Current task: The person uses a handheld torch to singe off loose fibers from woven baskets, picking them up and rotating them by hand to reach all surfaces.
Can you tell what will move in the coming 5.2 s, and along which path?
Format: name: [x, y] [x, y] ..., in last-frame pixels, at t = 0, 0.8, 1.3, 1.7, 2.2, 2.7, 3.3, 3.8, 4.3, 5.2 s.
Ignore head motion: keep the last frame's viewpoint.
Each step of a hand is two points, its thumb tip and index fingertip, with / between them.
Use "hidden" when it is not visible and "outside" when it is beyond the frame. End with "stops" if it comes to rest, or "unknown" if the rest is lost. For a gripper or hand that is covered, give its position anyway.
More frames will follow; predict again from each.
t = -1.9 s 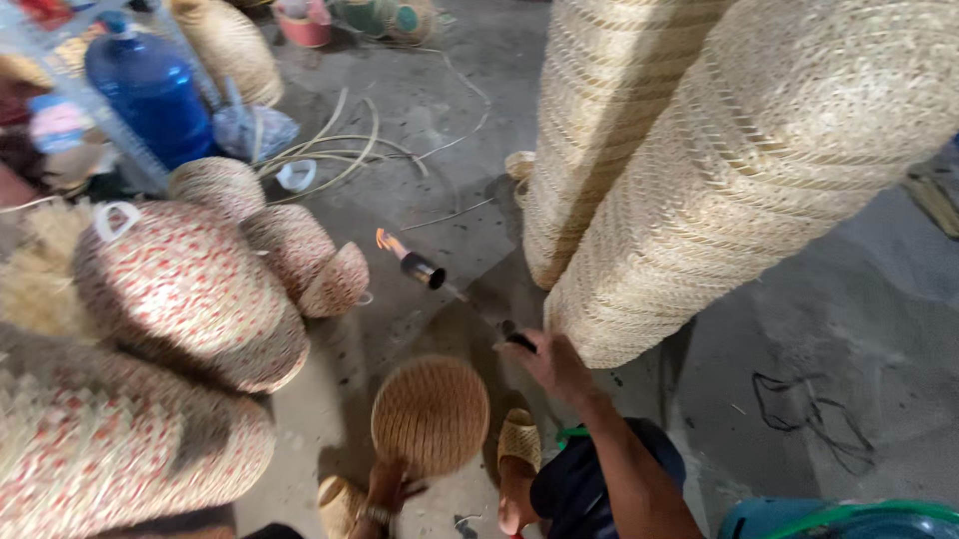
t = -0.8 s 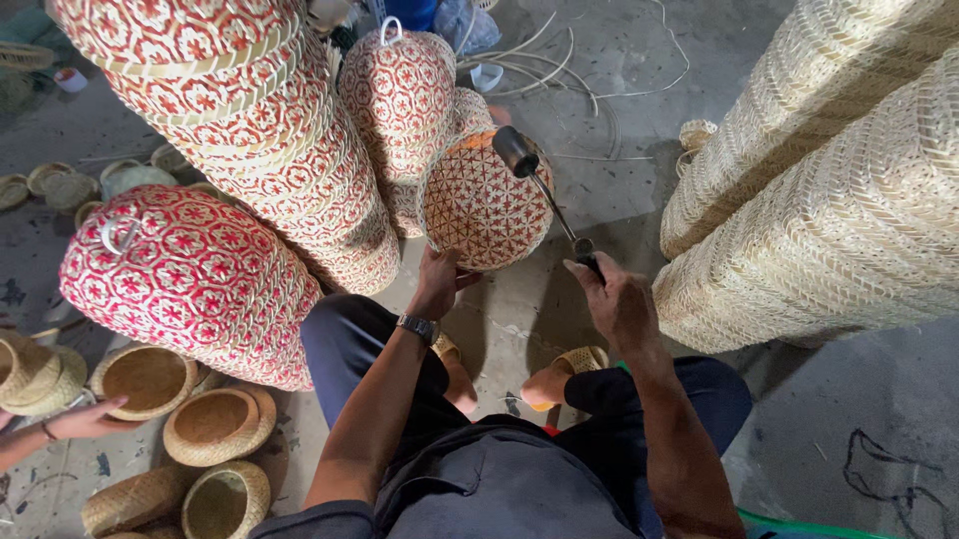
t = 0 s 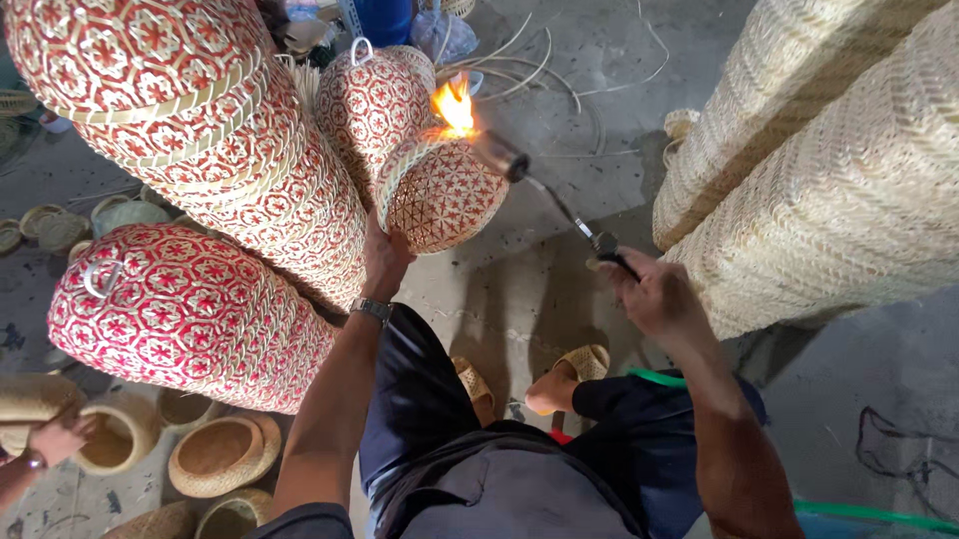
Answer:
handheld gas torch: [557, 202] [575, 210] [523, 200] [592, 158] [577, 167] [528, 252] [515, 233] [507, 226] [549, 221] [559, 198]
red-patterned woven dome basket: [442, 190] [440, 185] [458, 179] [502, 211] [539, 274] [501, 226] [456, 179] [423, 156] [415, 153] [444, 177]
left hand: [396, 231]/[385, 203] [404, 233]/[401, 219] [445, 243]/[452, 228] [495, 276]/[509, 276] [450, 254]/[453, 231] [446, 261]/[457, 253] [425, 243]/[421, 220] [410, 230]/[389, 206] [401, 225]/[376, 202] [410, 224]/[405, 203]
right hand: [602, 268]/[599, 260] [608, 269]/[612, 275] [565, 254]/[569, 249] [570, 238]/[582, 251] [601, 239]/[612, 238] [575, 293]/[584, 290] [538, 278]/[553, 277] [536, 274]/[547, 271] [575, 280]/[585, 277] [592, 255]/[596, 249]

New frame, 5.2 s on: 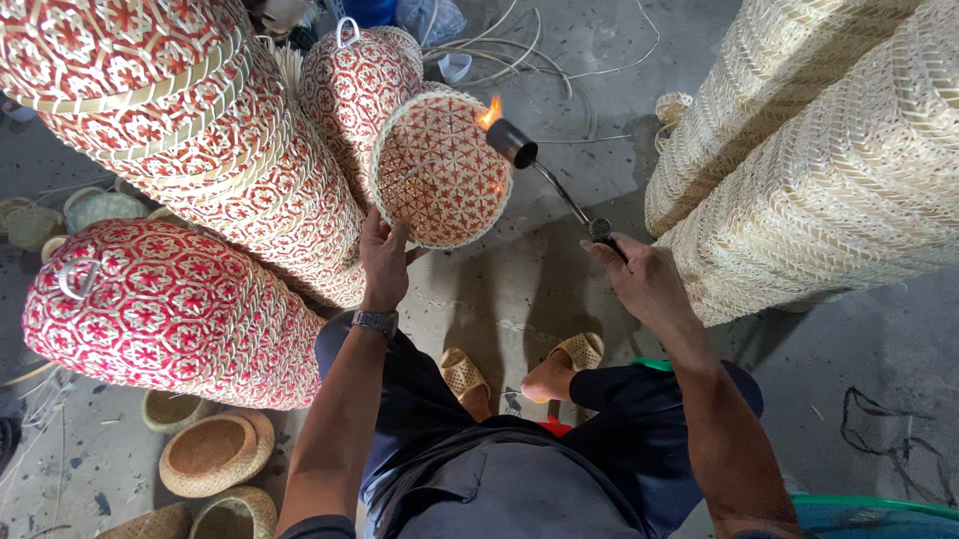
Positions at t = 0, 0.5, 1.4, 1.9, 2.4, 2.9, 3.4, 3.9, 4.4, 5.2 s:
handheld gas torch: [559, 189] [548, 200] [557, 224] [632, 221] [592, 226] [553, 231] [584, 210] [579, 219] [581, 233] [545, 259]
red-patterned woven dome basket: [441, 168] [465, 179] [459, 205] [463, 264] [464, 229] [442, 220] [424, 202] [409, 200] [410, 189] [418, 176]
left hand: [405, 216]/[400, 195] [420, 219]/[421, 205] [413, 195]/[407, 186] [471, 230]/[481, 213] [464, 222]/[467, 219] [404, 217]/[410, 219] [361, 213]/[367, 210] [322, 211]/[340, 197] [335, 209]/[347, 195] [367, 210]/[376, 193]
right hand: [593, 248]/[597, 241] [575, 251]/[581, 251] [593, 280]/[589, 275] [658, 281]/[655, 305] [627, 283]/[637, 312] [604, 278]/[618, 304] [624, 255]/[637, 283] [640, 263]/[650, 294] [641, 278]/[633, 292] [597, 298]/[597, 285]

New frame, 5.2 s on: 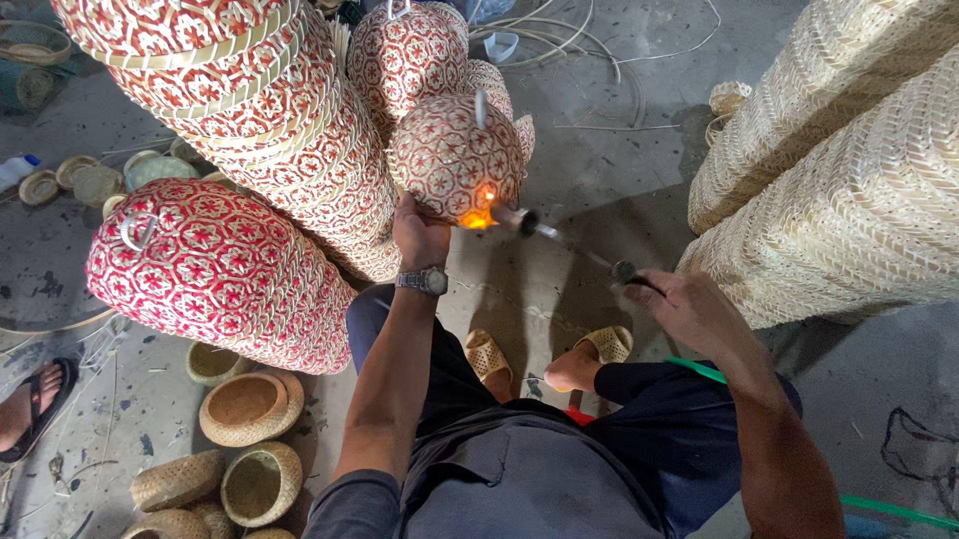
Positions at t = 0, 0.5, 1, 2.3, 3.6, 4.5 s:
handheld gas torch: [580, 250] [597, 251] [653, 217] [633, 188] [685, 173] [673, 124]
red-patterned woven dome basket: [456, 159] [456, 149] [460, 150] [480, 192] [477, 67] [409, 37]
left hand: [403, 190]/[412, 173] [392, 187]/[407, 169] [375, 163]/[387, 152] [430, 177]/[438, 181] [422, 88]/[426, 73] [428, 54]/[369, 45]
right hand: [631, 294]/[633, 281] [665, 294]/[655, 286] [708, 265]/[708, 295] [689, 232]/[704, 264] [712, 232]/[710, 259] [700, 181]/[694, 205]

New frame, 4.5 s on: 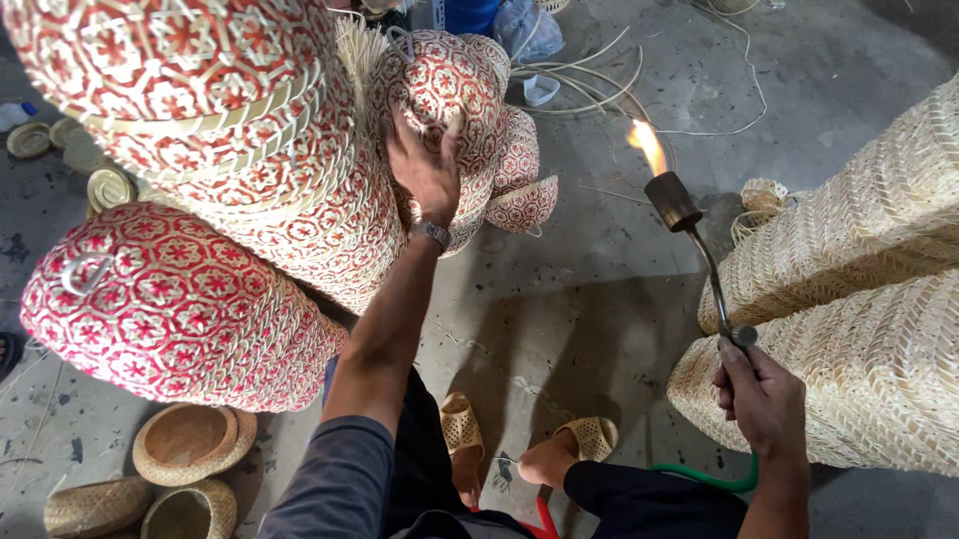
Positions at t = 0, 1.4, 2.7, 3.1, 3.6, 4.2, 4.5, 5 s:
handheld gas torch: [710, 273] [728, 263] [715, 341] [711, 312] [721, 304] [706, 391] [731, 380] [691, 360]
red-patterned woven dome basket: [524, 205] hidden [525, 193] [538, 223] [563, 290] [560, 241] [568, 280] [567, 295]
left hand: [455, 123]/[390, 104] [553, 166]/[564, 160] [508, 172]/[514, 148] [536, 232]/[527, 233] [560, 344]/[557, 337] [528, 332]/[534, 324] [526, 359]/[527, 356] [524, 375]/[529, 370]
right hand: [728, 349]/[715, 369] [731, 334]/[720, 359] [727, 411]/[729, 416] [728, 381]/[728, 381] [730, 366]/[725, 381] [761, 483]/[762, 455] [770, 477]/[771, 468] [717, 447]/[718, 436]

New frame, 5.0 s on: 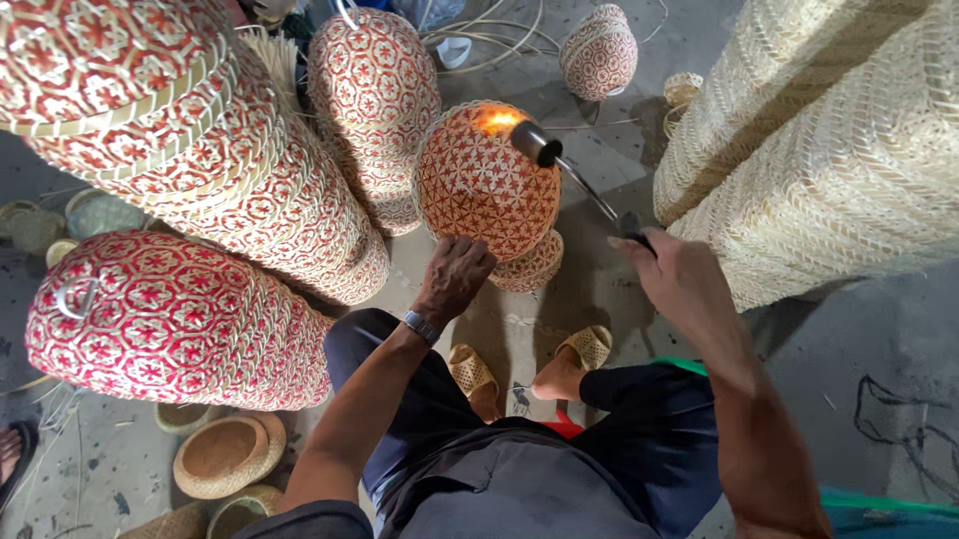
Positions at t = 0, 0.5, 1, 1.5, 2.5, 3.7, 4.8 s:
handheld gas torch: [589, 192] [582, 144] [541, 155] [485, 246] [527, 225] [579, 244] [604, 266]
red-patterned woven dome basket: [485, 180] [504, 207] [503, 258] [453, 186] [431, 171] [460, 217] [463, 235]
left hand: [482, 270]/[485, 265] [530, 291]/[528, 277] [428, 265]/[442, 257] [412, 248]/[411, 234] [414, 245]/[403, 222] [397, 210]/[387, 219] [432, 202]/[440, 189]
right hand: [625, 246]/[628, 245] [573, 222]/[584, 230] [565, 225]/[581, 230] [532, 290]/[539, 279] [565, 271]/[581, 269] [613, 288]/[618, 289] [651, 316]/[658, 340]

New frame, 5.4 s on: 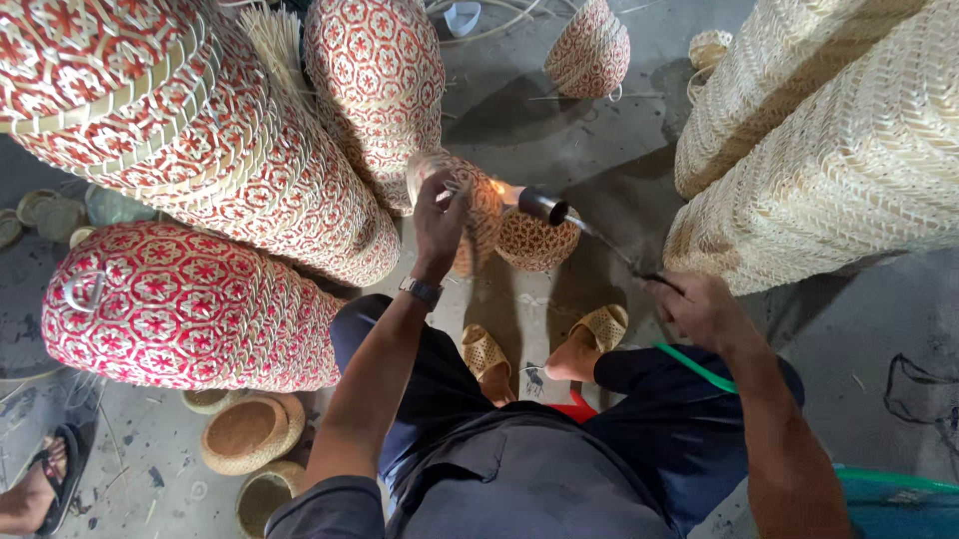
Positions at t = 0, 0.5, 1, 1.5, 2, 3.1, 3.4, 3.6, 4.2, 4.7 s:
handheld gas torch: [602, 241] [600, 219] [618, 207] [603, 210] [604, 242] [599, 256] [612, 217] [617, 201] [607, 240] [600, 231]
red-patterned woven dome basket: [457, 213] [458, 214] [436, 204] [431, 196] [438, 191] [442, 186] [445, 175] [451, 178] [436, 156] [483, 192]
left hand: [462, 192]/[447, 172] [414, 195]/[422, 191] [351, 196]/[360, 194] [346, 202]/[369, 187] [367, 215]/[390, 198] [388, 210]/[404, 188] [384, 199]/[400, 203] [380, 196]/[394, 200] [386, 194]/[396, 173] [437, 208]/[464, 201]
right hand: [652, 294]/[648, 296] [650, 261]/[659, 285] [676, 246]/[685, 276] [674, 252]/[677, 276] [659, 277]/[674, 304] [645, 293]/[640, 287] [671, 263]/[671, 271] [683, 247]/[696, 274] [666, 276]/[669, 293] [666, 268]/[655, 267]

